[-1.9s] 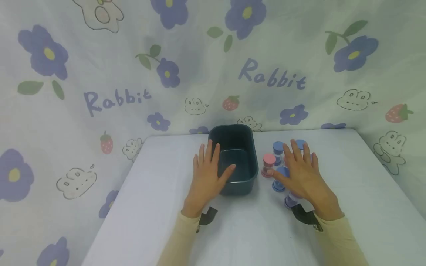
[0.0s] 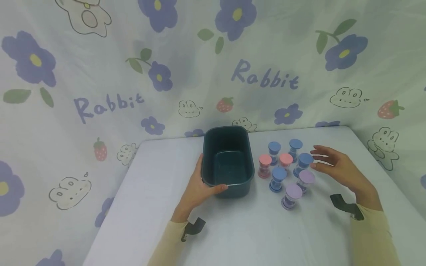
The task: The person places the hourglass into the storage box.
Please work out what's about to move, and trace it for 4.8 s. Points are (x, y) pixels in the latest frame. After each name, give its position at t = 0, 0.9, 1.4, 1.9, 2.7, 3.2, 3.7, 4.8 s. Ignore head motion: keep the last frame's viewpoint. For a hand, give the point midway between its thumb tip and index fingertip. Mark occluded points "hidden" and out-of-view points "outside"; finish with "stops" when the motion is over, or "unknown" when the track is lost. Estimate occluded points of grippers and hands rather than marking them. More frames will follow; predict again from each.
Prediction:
blue hourglass: (303, 165) (302, 165) (303, 165) (309, 158) (305, 140) (280, 131) (251, 136) (223, 137)
right hand: (307, 157) (301, 161) (303, 161) (310, 155) (307, 133) (281, 124) (249, 127) (218, 129)

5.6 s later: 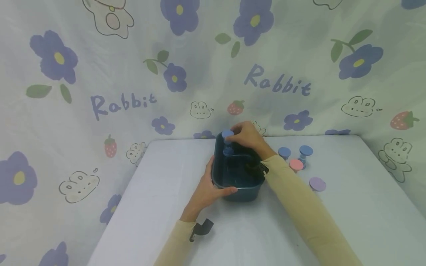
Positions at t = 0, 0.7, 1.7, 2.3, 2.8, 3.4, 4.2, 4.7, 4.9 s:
blue hourglass: (228, 143) (227, 150) (228, 153) stops
right hand: (221, 135) (221, 143) (223, 149) (222, 151) (226, 138) (265, 141) (306, 159) (304, 170) (305, 177)

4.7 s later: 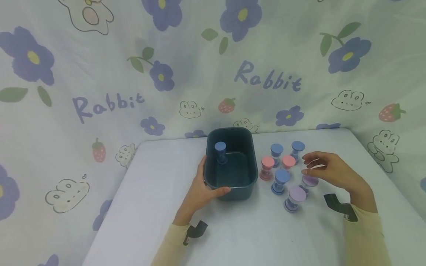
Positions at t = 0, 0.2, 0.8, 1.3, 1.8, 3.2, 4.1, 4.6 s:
purple hourglass: (308, 184) (308, 184) (307, 183) (308, 179) (309, 169) (303, 155) (257, 139) (237, 140)
right hand: (297, 167) (298, 173) (301, 182) (302, 177) (303, 164) (302, 146) (256, 127) (234, 127)

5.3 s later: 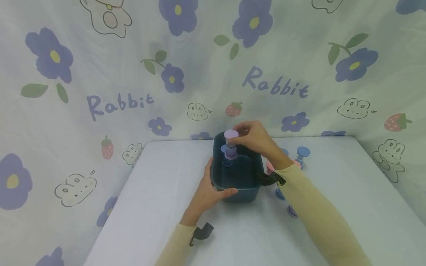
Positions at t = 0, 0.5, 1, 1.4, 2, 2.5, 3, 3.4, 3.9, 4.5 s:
purple hourglass: (231, 145) (227, 152) (226, 158) (226, 163) (226, 166) stops
right hand: (224, 136) (219, 145) (217, 152) (218, 156) (219, 161) (219, 161) (220, 164) (224, 152) (256, 141) (303, 142)

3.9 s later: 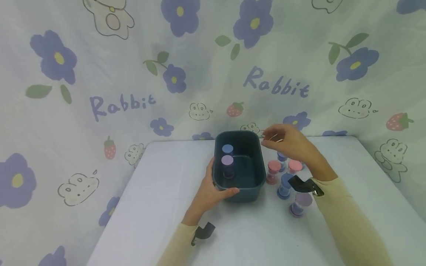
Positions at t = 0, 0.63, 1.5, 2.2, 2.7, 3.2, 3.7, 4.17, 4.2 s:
blue hourglass: (303, 156) (303, 156) (303, 156) (304, 157) (304, 157) (306, 156) (312, 150) (315, 147) (315, 147)
right hand: (257, 141) (304, 141) (308, 147) (301, 152) (300, 152) (302, 150) (309, 144) (312, 140) (312, 139)

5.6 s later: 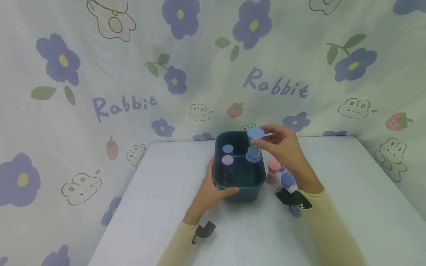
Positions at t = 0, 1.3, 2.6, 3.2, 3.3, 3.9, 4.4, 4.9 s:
blue hourglass: (255, 145) (230, 163) (228, 175) stops
right hand: (249, 135) (222, 158) (221, 175) (221, 176) (220, 176) (220, 176) (222, 177) (256, 150)

